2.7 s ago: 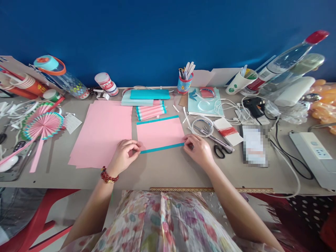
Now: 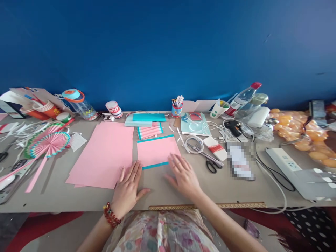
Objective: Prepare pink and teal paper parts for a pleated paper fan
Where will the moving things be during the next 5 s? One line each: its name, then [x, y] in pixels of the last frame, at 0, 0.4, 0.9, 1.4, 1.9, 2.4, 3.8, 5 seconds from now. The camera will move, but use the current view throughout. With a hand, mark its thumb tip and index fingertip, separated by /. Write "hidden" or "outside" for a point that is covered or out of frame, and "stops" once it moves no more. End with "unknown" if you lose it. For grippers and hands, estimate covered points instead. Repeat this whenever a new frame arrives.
light blue folded paper sheet: [134, 122] [134, 122] [134, 122] [142, 121] [142, 113] [149, 153] [162, 177] [163, 172]
left hand: [149, 188]/[144, 164] [148, 186]/[143, 165] [141, 157]/[145, 148] [137, 127]/[139, 127] [135, 116]/[131, 116] [149, 164]/[149, 160] [146, 183]/[143, 170] [153, 181]/[157, 183]
right hand: [168, 175]/[167, 159] [178, 173]/[183, 155] [178, 171]/[183, 155] [180, 170]/[182, 156] [181, 169]/[181, 158] [177, 183]/[180, 167] [177, 194]/[173, 194] [190, 178]/[185, 176]

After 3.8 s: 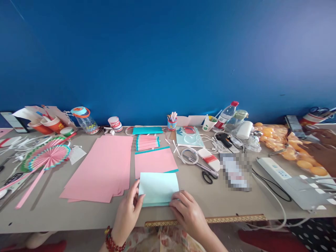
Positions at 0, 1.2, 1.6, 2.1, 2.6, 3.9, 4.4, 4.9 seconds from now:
light blue folded paper sheet: [159, 188] [160, 183] [159, 182] [158, 182] [156, 177] stops
slim craft knife: [207, 169] [207, 169] [204, 167] [210, 180] [191, 189] [193, 193] stops
left hand: [143, 194]/[140, 181] [150, 193]/[154, 195] [149, 191]/[154, 193] [164, 214]/[171, 205] [169, 225]/[172, 193] unknown
right hand: [174, 205]/[170, 206] [185, 187]/[181, 186] [203, 167]/[199, 162] [218, 184]/[209, 177] [205, 194]/[194, 188] [206, 196]/[194, 191] stops

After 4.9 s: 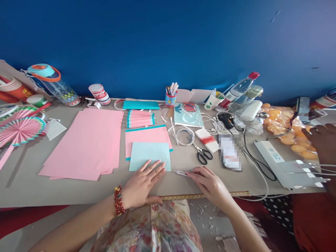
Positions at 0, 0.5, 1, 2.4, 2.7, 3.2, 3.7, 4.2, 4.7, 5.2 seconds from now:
slim craft knife: [184, 173] [183, 175] [179, 174] [176, 176] [176, 176] [174, 177] [173, 178] [168, 176] [167, 179] [165, 177]
right hand: [198, 178]/[186, 173] [197, 180]/[185, 174] [192, 181]/[182, 174] [190, 184]/[178, 176] [191, 183]/[179, 175] [189, 185]/[177, 176] [187, 185]/[176, 177] [182, 184]/[171, 177] [179, 183]/[169, 177] [178, 185]/[167, 177]

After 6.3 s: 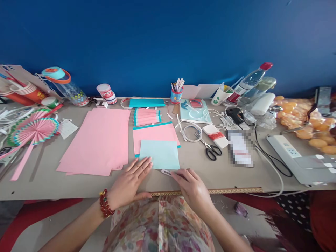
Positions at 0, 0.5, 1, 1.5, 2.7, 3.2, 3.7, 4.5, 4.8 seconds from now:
slim craft knife: [167, 172] [164, 172] [162, 173] [159, 172] [157, 173] [153, 172] [153, 173] [154, 179] [193, 160]
right hand: [182, 180]/[170, 172] [178, 180]/[166, 172] [175, 181]/[164, 173] [174, 180]/[163, 172] [171, 180]/[160, 173] [168, 179]/[158, 173] [167, 178]/[155, 172] [175, 181]/[161, 176] [201, 168]/[196, 156]

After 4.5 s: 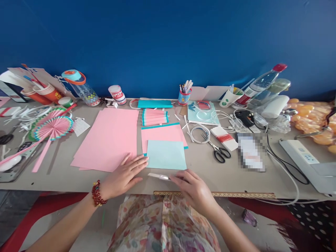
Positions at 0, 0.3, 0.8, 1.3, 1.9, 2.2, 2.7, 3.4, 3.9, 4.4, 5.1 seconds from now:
light blue folded paper sheet: [166, 155] [166, 155] [166, 155] [166, 155] [162, 151] [164, 147] [158, 157] [166, 159] [166, 158] [169, 157] [170, 157]
slim craft knife: [164, 178] [203, 161] [198, 159] [205, 171] [205, 171] [205, 171] [205, 171] [202, 165] [203, 171] [201, 174] [203, 175]
thin light blue paper strip: hidden [166, 168] [147, 140] [146, 128] [151, 131] stops
left hand: [141, 176]/[150, 164] [147, 168]/[148, 169] [131, 136]/[133, 136] [135, 132]/[135, 135] [161, 163]/[162, 156] [155, 153]/[159, 152] [163, 166]/[165, 163] [169, 182]/[175, 171] [169, 170]/[174, 170] [173, 174]/[181, 171] [185, 203]/[188, 172]
right hand: [184, 182]/[170, 175] [210, 170]/[205, 158] [198, 170]/[195, 165] [186, 166]/[187, 168] [181, 166]/[183, 166] [180, 168]/[183, 161] [176, 171]/[167, 167] [200, 167]/[200, 161] [214, 178]/[206, 172] [214, 180]/[204, 175] [216, 182]/[204, 175]

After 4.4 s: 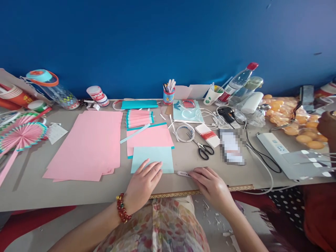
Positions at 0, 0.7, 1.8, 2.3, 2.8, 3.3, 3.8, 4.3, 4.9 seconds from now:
slim craft knife: [184, 174] [186, 175] [185, 176] [181, 176] [179, 177] [179, 177] [176, 178] [173, 178] [171, 179]
left hand: [157, 177]/[165, 172] [170, 205]/[172, 172] [171, 209]/[172, 172] unknown
right hand: [197, 178]/[188, 174] [200, 180]/[188, 174] [200, 182]/[189, 176] [195, 184]/[185, 177] [192, 184]/[182, 178] [191, 184]/[182, 178] [190, 185]/[180, 179] [186, 185]/[175, 179] [184, 185]/[175, 178]

